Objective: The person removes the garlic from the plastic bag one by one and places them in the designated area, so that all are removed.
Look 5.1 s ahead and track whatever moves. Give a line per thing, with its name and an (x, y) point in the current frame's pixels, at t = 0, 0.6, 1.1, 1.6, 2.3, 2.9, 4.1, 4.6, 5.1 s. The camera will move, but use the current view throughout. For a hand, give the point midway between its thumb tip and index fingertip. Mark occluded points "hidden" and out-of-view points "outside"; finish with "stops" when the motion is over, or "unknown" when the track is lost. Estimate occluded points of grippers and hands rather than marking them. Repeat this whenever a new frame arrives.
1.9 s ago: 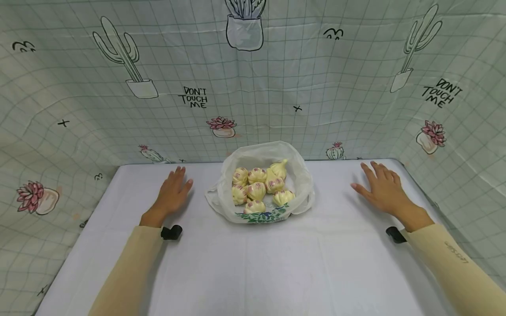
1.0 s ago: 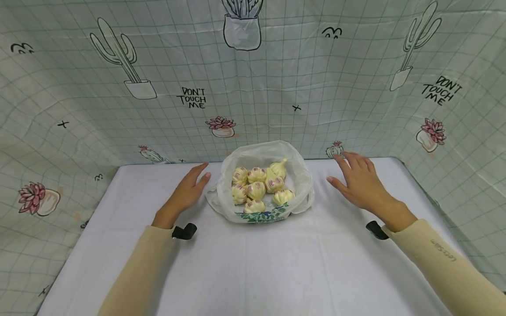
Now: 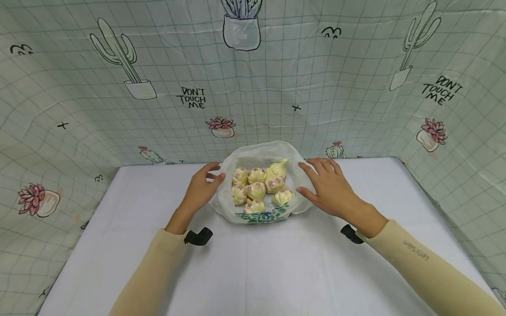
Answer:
garlic bulb: (284, 197) (284, 197) (282, 196) (281, 199) (280, 201) (279, 203) (282, 195) (285, 186) (296, 179)
left hand: (225, 168) (227, 171) (227, 173) (228, 173) (228, 173) (229, 173) (226, 173) (225, 178) (226, 180)
right hand: (301, 176) (286, 185) (284, 193) (283, 198) (282, 202) (283, 205) (286, 195) (292, 187) (301, 181)

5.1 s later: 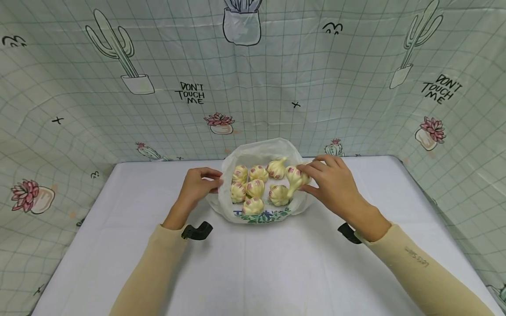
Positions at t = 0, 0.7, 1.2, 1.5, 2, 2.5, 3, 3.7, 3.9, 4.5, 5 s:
garlic bulb: (296, 176) (315, 167) (332, 166) (338, 168) (340, 174) stops
right hand: (301, 179) (320, 171) (337, 169) (342, 170) (345, 174) (343, 175) (340, 174) (342, 166) (337, 163) (308, 172) (285, 185)

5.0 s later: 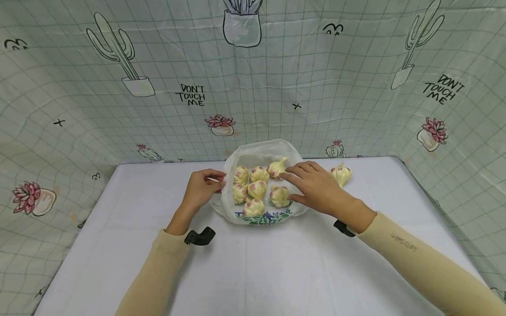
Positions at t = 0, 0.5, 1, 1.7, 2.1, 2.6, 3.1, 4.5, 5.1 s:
garlic bulb: (280, 197) (280, 197) (278, 196) (278, 196) (278, 196) (282, 187) (300, 179) (357, 175) (363, 178)
right hand: (286, 186) (280, 193) (281, 195) (282, 196) (283, 193) (286, 188) (304, 179) (360, 176) (364, 178)

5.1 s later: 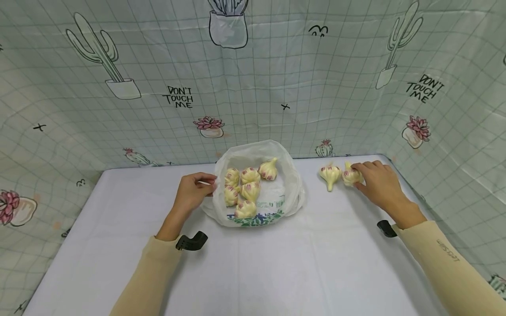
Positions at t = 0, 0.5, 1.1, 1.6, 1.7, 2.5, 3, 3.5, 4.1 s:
right hand: (353, 176) (351, 178) (350, 179) (351, 178) (351, 177) (318, 170) (291, 174) (276, 178) (268, 179)

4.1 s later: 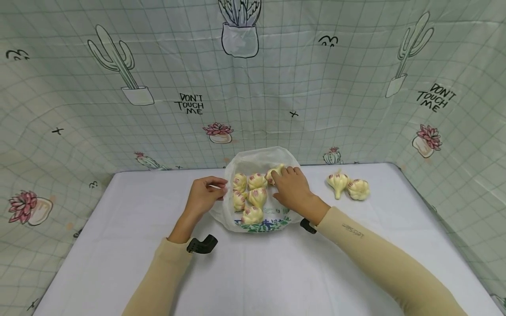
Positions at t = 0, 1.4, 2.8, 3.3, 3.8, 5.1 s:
garlic bulb: (274, 176) (271, 185) (276, 192) (286, 191) (306, 189) (377, 188)
right hand: (275, 185) (274, 188) (276, 194) (287, 192) (308, 191) (376, 188)

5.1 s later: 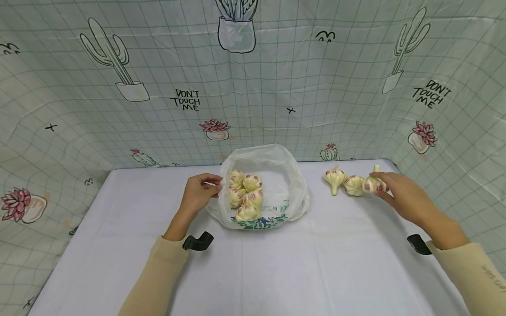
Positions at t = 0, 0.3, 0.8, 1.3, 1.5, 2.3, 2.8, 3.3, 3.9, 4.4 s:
right hand: (372, 185) (378, 186) (375, 186) (371, 182) (369, 181) (372, 178) (361, 170) (315, 178) (271, 196) (257, 204)

